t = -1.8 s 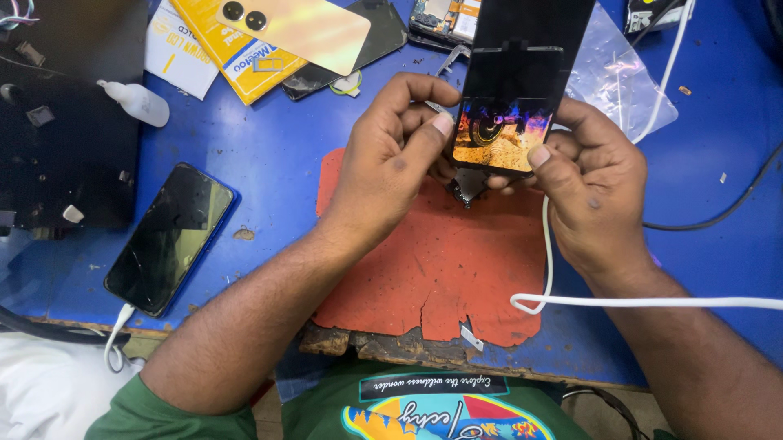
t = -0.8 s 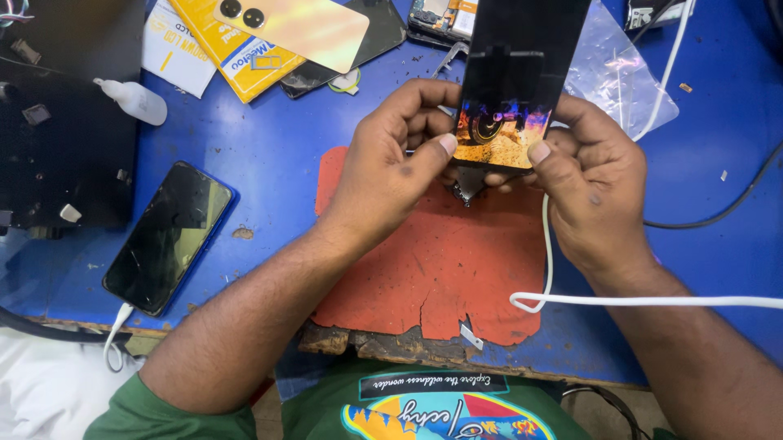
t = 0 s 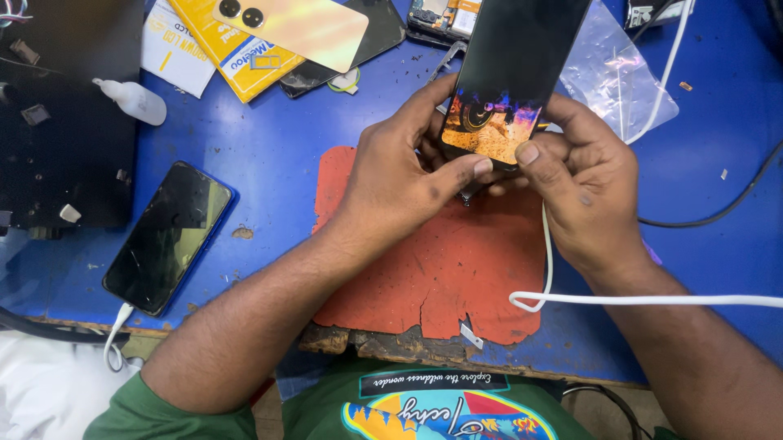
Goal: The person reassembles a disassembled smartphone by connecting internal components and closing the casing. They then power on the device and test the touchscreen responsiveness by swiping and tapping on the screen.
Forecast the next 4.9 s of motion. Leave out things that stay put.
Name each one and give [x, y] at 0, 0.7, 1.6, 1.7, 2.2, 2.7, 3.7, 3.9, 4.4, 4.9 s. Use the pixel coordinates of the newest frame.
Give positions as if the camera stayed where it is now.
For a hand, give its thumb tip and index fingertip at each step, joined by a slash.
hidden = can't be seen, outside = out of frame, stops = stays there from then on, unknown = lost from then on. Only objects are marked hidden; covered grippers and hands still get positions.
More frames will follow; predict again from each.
black smartphone with damaged display: [511, 71] [522, 66] [510, 69] [508, 69] [502, 72] [500, 73] [467, 82] [464, 79] [473, 83] [447, 106]
left hand: [483, 165]/[461, 73] [449, 146]/[463, 70] [445, 128]/[452, 118] [443, 127]/[447, 123] [439, 113]/[442, 135] [438, 106]/[445, 133] [438, 93]/[441, 135] [483, 144]/[461, 118] [397, 67]/[425, 81] [476, 143]/[418, 18]
right hand: [525, 144]/[521, 96] [539, 132]/[528, 90] [526, 144]/[517, 97] [524, 145]/[514, 98] [519, 151]/[509, 100] [516, 151]/[506, 100] [501, 174]/[491, 126] [499, 177]/[490, 131] [506, 173]/[493, 129] [500, 187]/[485, 146]

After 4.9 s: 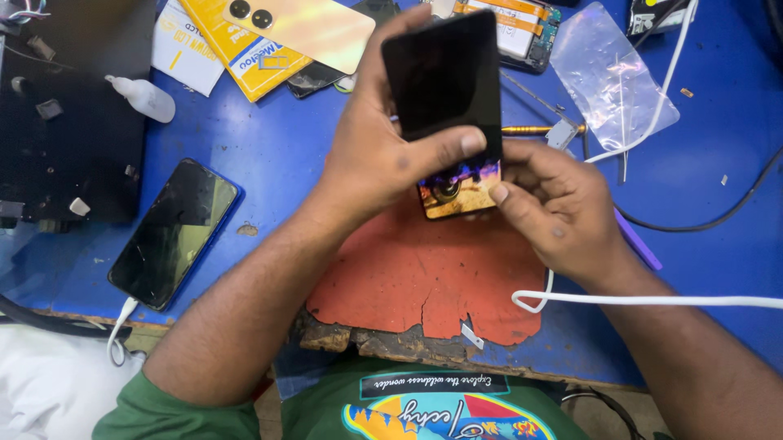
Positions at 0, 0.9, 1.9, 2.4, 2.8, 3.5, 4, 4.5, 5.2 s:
black smartphone with damaged display: [449, 110] [436, 123] [443, 107] [457, 112] [458, 112] [459, 110] [468, 116] [432, 101] [427, 105]
left hand: [476, 145]/[421, 26] [469, 134]/[417, 34] [358, 68]/[486, 83] [376, 92]/[494, 87] [378, 89]/[500, 93] [372, 106]/[498, 86] [388, 104]/[503, 94] [349, 66]/[471, 68] [346, 71]/[465, 76]
right hand: [500, 188]/[485, 149] [485, 200]/[474, 161] [489, 185]/[467, 155] [470, 196]/[469, 134] [470, 196]/[470, 144] [484, 187]/[474, 152] [490, 186]/[483, 130] [517, 156]/[519, 132] [488, 191]/[460, 171]

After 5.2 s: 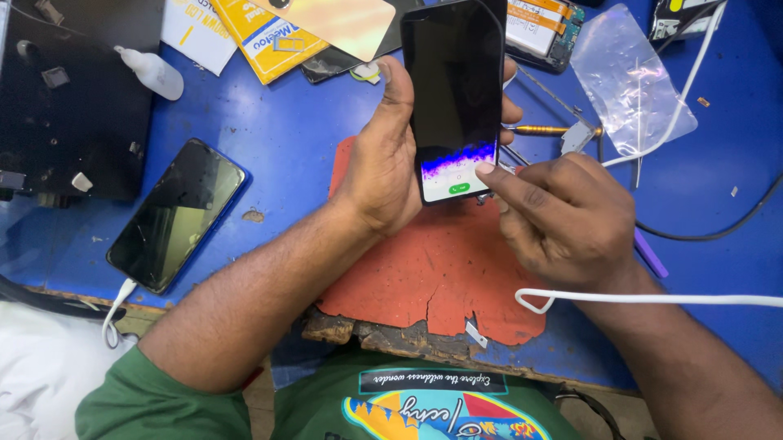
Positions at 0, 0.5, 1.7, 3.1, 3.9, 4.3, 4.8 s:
black smartphone with damaged display: [454, 100] [460, 100] [448, 92] [479, 108] [463, 91] [464, 91] [482, 112]
left hand: [376, 60]/[493, 74] [381, 64]/[498, 77] [363, 49]/[487, 63] [409, 55]/[514, 85] [385, 34]/[500, 54] [388, 43]/[497, 62] [410, 64]/[518, 92]
right hand: [507, 191]/[483, 168] [507, 203]/[474, 174] [509, 207]/[468, 175] [496, 186]/[479, 151] [497, 189]/[485, 160] [496, 190]/[485, 161] [497, 188]/[493, 144]

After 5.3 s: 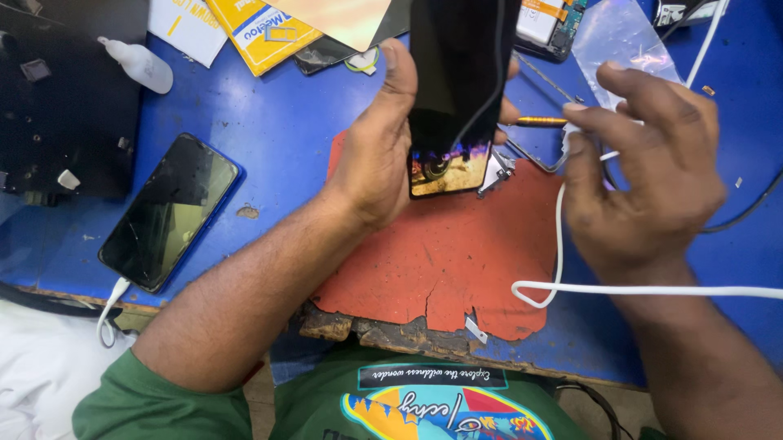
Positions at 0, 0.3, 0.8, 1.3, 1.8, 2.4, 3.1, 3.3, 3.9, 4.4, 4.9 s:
black smartphone with damaged display: [458, 88] [438, 81] [439, 83] [438, 83] [440, 85] [438, 86] [437, 88] [438, 89] [438, 93] stops
gold precision screwdriver: [546, 121] [546, 121] [546, 121] [598, 103] [673, 83] [703, 67] [569, 137] [598, 125] [571, 132] [573, 135] [577, 131]
gray phone midframe: [529, 103] [529, 103] [529, 103] [530, 106] [570, 95] [548, 89] stops
left hand: [384, 32]/[501, 73] [358, 30]/[482, 45] [363, 32]/[481, 47] [360, 35]/[478, 46] [367, 42]/[482, 49] [361, 38]/[484, 49] [361, 39]/[478, 55] [360, 46]/[477, 53] [359, 46]/[478, 55] [361, 60]/[482, 57] [362, 62]/[481, 60]
right hand: [584, 143]/[578, 122] [662, 126]/[639, 118] [639, 115]/[641, 97] [647, 112]/[658, 100] [741, 78]/[717, 70] [707, 91]/[702, 70] [529, 141]/[537, 133] [552, 136]/[560, 126] [531, 136]/[550, 134] [531, 140]/[551, 140] [535, 135]/[554, 140]

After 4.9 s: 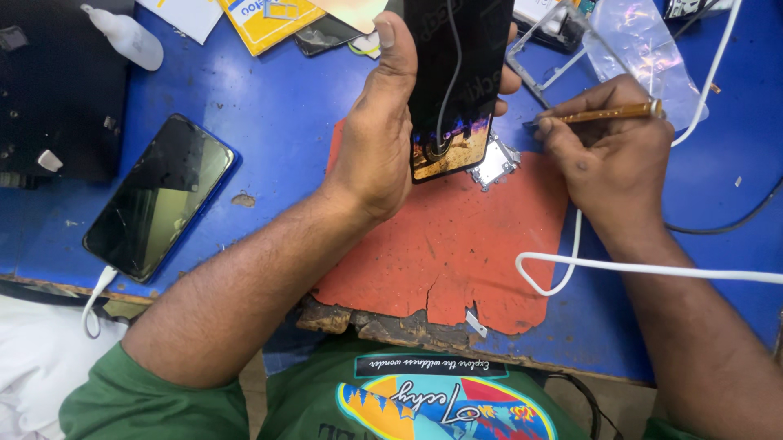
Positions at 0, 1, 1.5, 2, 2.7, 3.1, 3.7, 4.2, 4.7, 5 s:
gold precision screwdriver: [599, 115] [606, 111] [627, 124] [603, 152] [597, 198] [595, 198] [608, 200] [694, 176] [692, 136] [691, 135]
left hand: [376, 27]/[502, 32] [381, 31]/[507, 37] [381, 29]/[502, 35] [385, 24]/[502, 30] [394, 29]/[514, 36] [392, 14]/[515, 40] [392, 27]/[515, 41] [398, 15]/[514, 40] [399, 18]/[511, 42] [401, 34]/[513, 43]
right hand: [546, 118]/[566, 123] [556, 108]/[573, 116] [564, 118]/[580, 106] [549, 171]/[563, 160] [541, 203]/[554, 192] [540, 205]/[553, 194] [550, 202]/[563, 195] [616, 156]/[642, 144] [628, 144]/[656, 134] [626, 147]/[655, 137]

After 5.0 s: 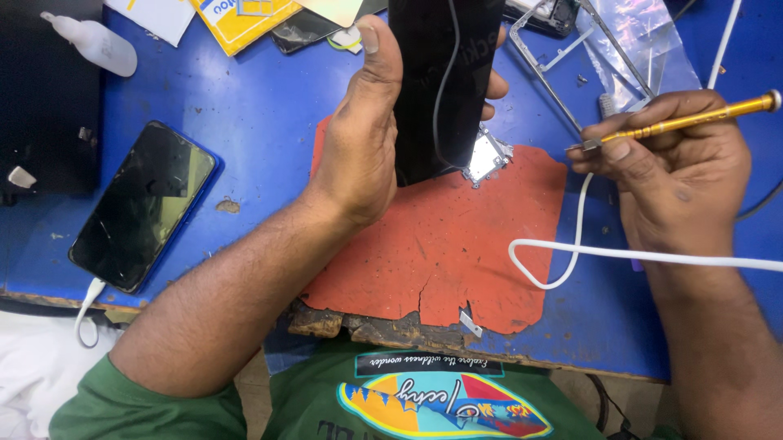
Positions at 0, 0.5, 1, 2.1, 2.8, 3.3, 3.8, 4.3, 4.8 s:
black smartphone with damaged display: [440, 76] [441, 76] [444, 79] [451, 83] [442, 83] [444, 79] [449, 82] [484, 108] [490, 136]
gold precision screwdriver: [680, 122] [687, 121] [682, 125] [647, 140] hidden hidden hidden hidden [761, 137]
left hand: [359, 37]/[488, 36] [362, 41]/[484, 47] [366, 46]/[487, 48] [376, 48]/[494, 52] [361, 44]/[489, 48] [360, 31]/[489, 43] [356, 2]/[497, 48] [396, 21]/[530, 92] [420, 43]/[536, 113]
right hand: [615, 137]/[643, 124] [611, 137]/[648, 129] [600, 147]/[642, 122] [598, 145]/[639, 130] unknown

